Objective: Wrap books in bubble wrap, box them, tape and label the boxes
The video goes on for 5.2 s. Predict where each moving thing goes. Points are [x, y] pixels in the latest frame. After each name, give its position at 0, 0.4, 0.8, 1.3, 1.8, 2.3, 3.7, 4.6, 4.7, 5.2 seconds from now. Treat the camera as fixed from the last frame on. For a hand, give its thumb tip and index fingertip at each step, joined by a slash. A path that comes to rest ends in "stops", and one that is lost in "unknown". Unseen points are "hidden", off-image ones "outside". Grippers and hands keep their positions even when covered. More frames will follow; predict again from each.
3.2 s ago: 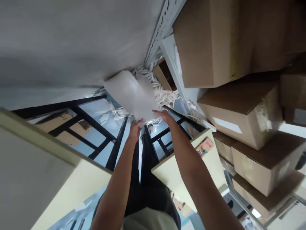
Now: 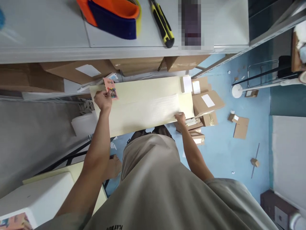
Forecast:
white foam wrap sheet: [143, 112] [139, 115] [142, 115] [140, 116] [134, 115] [135, 115] [128, 113] [131, 114] [131, 115] [132, 118]
small pink book: [143, 100] [170, 103] [165, 107] [166, 107] [166, 107] [168, 108] [162, 111] [165, 108] stops
right hand: [176, 116]/[178, 114] [177, 112]/[179, 114] [177, 112]/[180, 114] [176, 111]/[175, 112] [173, 109]/[173, 108] [172, 107]/[173, 108] [153, 99]/[158, 100] [170, 109]/[170, 109] [171, 108]/[171, 108] [172, 100]/[172, 96]

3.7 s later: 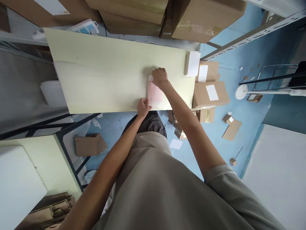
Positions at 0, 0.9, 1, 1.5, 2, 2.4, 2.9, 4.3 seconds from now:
small pink book: [154, 93] [159, 91] [161, 88] stops
yellow and black utility knife: outside outside outside outside outside [174, 33] [167, 94] [153, 87]
left hand: [150, 99]/[148, 100] [148, 97]/[149, 86] [149, 99]/[149, 87] [149, 88]/[148, 74] [135, 15]/outside [145, 92]/[147, 83] [154, 95]/[156, 83] [148, 88]/[149, 77]
right hand: [145, 74]/[152, 77] [164, 93]/[165, 93] [166, 92]/[166, 92] [168, 76]/[169, 71] outside [175, 40]/[178, 29] [166, 97]/[168, 92] [154, 93]/[154, 82]

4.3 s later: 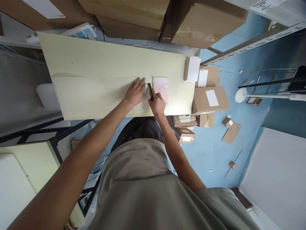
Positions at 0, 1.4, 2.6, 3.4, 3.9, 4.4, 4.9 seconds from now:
small pink book: [161, 93] [161, 93] [161, 93] [167, 93] [142, 98] [100, 101] [76, 76]
yellow and black utility knife: [152, 93] [185, 16] outside stops
left hand: [146, 94]/[148, 83] [161, 61]/[161, 30] [157, 107]/[156, 98] [159, 87]/[161, 94] [127, 98]/[131, 94] [81, 106]/[89, 104] [57, 83]/[57, 80]
right hand: [153, 99]/[153, 88] [184, 40]/[193, 16] [167, 96]/[167, 97] [177, 95]/[173, 95] [141, 103]/[150, 103] [93, 105]/[108, 102] [78, 80]/[86, 83]

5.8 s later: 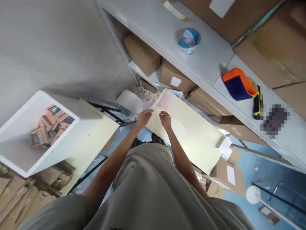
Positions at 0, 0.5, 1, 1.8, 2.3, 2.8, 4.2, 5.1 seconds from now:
small cardboard box with white labels: hidden outside outside outside [160, 152] [186, 137] [189, 143] [185, 139]
left hand: [153, 114]/[153, 112] [41, 173]/[54, 164] outside outside [142, 138]/[142, 135] unknown
right hand: [160, 114]/[159, 113] [60, 160]/[67, 155] [0, 213]/[4, 211] [19, 171]/[34, 147] [176, 155]/[178, 150] [185, 144]/[185, 138] [191, 151]/[196, 139] [190, 143]/[189, 141]

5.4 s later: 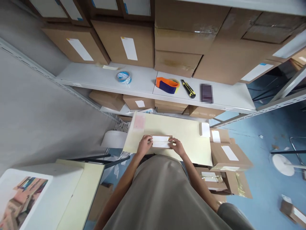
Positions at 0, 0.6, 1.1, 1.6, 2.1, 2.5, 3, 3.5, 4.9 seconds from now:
orange and blue tape dispenser: [167, 85] [164, 85] [164, 85] [156, 129] [156, 144] [158, 151] [158, 152] [160, 149] [168, 138]
left hand: [151, 142]/[153, 140] [160, 105]/[161, 96] [156, 121]/[157, 115] [150, 141]/[150, 139] [145, 148]/[142, 138] [146, 155]/[146, 146] [146, 149]/[147, 149] [149, 145]/[150, 148] [150, 139]/[152, 141]
right hand: [169, 143]/[169, 143] [166, 89]/[168, 82] [166, 89]/[169, 85] [153, 138]/[153, 135] [154, 153]/[156, 147] [157, 163]/[161, 154] [160, 161]/[162, 153] [157, 153]/[163, 151] [160, 138]/[171, 141]

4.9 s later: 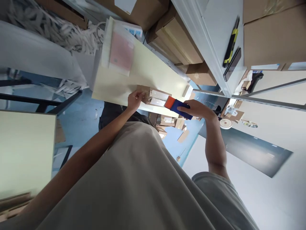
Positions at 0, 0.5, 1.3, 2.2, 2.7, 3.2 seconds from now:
small cardboard box with white labels: [155, 98] [162, 102] [167, 104] [166, 103] [165, 103] [187, 115]
orange and blue tape dispenser: [179, 107] [178, 108] [181, 109] [185, 107] [175, 104] [206, 89]
left hand: [144, 93]/[144, 95] [155, 102]/[152, 89] [161, 114]/[159, 90] [159, 110]/[159, 91] [158, 110]/[159, 91] [194, 102]/[215, 92]
right hand: [176, 109]/[184, 113] [176, 110]/[181, 111] [179, 112]/[179, 112] [182, 110]/[183, 110] [170, 107]/[168, 104] [199, 99]/[197, 91]

